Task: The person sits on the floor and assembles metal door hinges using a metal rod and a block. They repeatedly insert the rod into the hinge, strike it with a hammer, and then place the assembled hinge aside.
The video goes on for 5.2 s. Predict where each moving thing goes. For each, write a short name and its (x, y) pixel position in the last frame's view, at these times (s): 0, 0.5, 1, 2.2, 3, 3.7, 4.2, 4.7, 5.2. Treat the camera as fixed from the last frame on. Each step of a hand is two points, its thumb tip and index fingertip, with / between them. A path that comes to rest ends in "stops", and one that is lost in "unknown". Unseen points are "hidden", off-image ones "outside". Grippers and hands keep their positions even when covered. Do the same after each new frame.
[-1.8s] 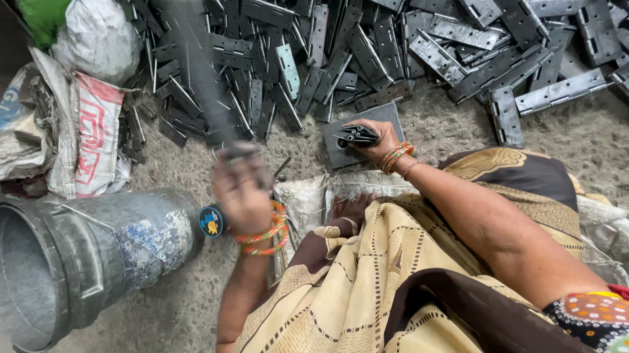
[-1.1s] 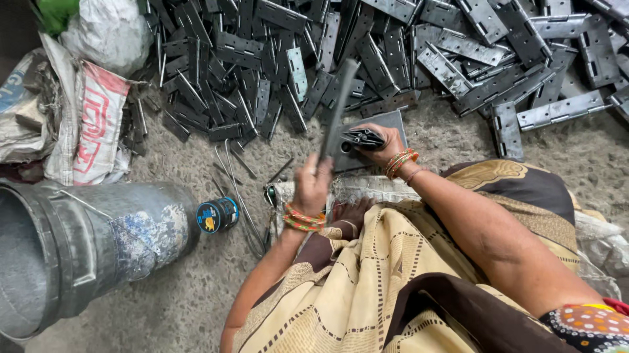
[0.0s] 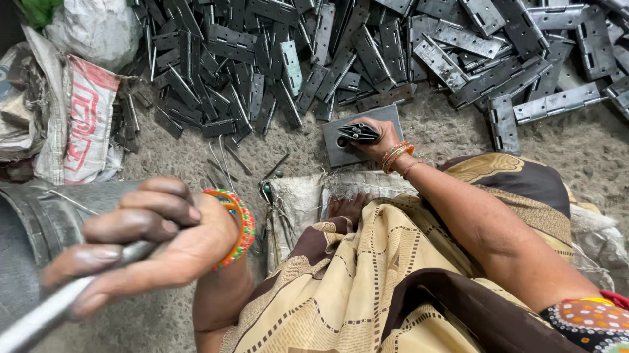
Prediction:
metal rod: (59, 304) (317, 121) (347, 134) (314, 141) (278, 132) stops
stack of metal hinges: (359, 132) (358, 133) (358, 130) (380, 124) (385, 134) (346, 148) (176, 191) hidden hidden
left hand: (155, 261)/(165, 222) (313, 161)/(314, 163) (335, 162)/(325, 165) (327, 159)/(329, 171) (345, 157)/(337, 148) (352, 192)/(350, 177) (219, 214)/(208, 198) (55, 200)/(68, 188) (271, 115)/(270, 115)
right hand: (352, 142)/(348, 127) (352, 142)/(351, 127) (353, 140)/(351, 125) (370, 139)/(373, 124) (374, 132)/(383, 126) (350, 166)/(350, 154) (307, 198)/(286, 156) (414, 136)/(415, 115) (407, 122)/(408, 104)

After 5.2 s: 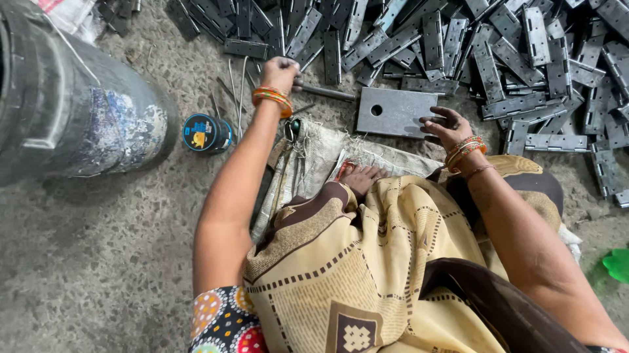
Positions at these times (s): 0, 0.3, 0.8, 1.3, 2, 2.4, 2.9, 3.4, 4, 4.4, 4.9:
steel door hinge: (332, 57) (332, 57) (326, 31) outside (415, 66) (399, 70) (394, 77) (390, 53) (425, 43) stops
steel door hinge: (366, 47) (366, 47) (366, 47) (366, 47) (366, 47) (366, 47) hidden hidden (346, 49) outside (383, 79)
left hand: (296, 64)/(294, 64) (320, 68)/(305, 63) (317, 77)/(306, 67) (310, 12)/(302, 2) (386, 129)/(374, 124) (377, 122)/(381, 124) (334, 68)/(332, 54) unknown
right hand: (429, 124)/(430, 110) (427, 116)/(428, 103) (404, 108)/(404, 97) (397, 109)/(396, 102) (390, 111)/(392, 117) (397, 109)/(394, 110) (396, 116)/(397, 113) (397, 118)/(402, 106) (401, 114)/(407, 104) (402, 113)/(406, 103) (391, 106)/(391, 104)

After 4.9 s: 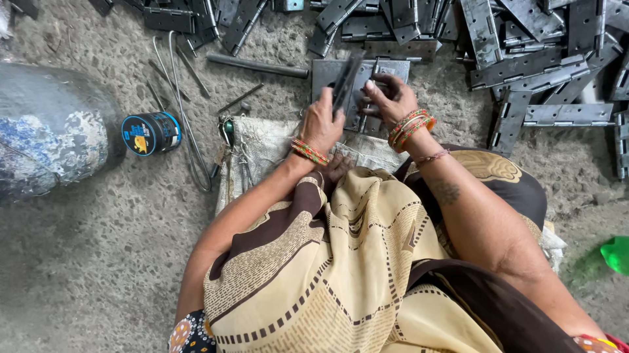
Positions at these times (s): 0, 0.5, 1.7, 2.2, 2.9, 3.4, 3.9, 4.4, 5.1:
steel door hinge: (345, 83) (355, 95) (347, 77) (347, 77) (347, 77) (347, 77) (347, 77) hidden hidden
steel door hinge: (339, 12) (339, 12) hidden (324, 20) (306, 48) (349, 79) (353, 89) (350, 90) (284, 32)
left hand: (339, 108)/(331, 95) (343, 104)/(346, 105) (335, 14)/(331, 10) (306, 47)/(302, 37) (306, 63)/(293, 48) (342, 104)/(334, 94) (343, 99)/(344, 100) (332, 97)/(333, 98) (294, 58)/(296, 58)
right hand: (372, 86)/(374, 80) (364, 91)/(365, 83) (373, 97)/(382, 74) (372, 93)/(383, 73) (382, 83)/(392, 64) (364, 80)/(368, 71) (361, 88)/(362, 76) (363, 89)/(360, 87) (356, 97)/(353, 82)

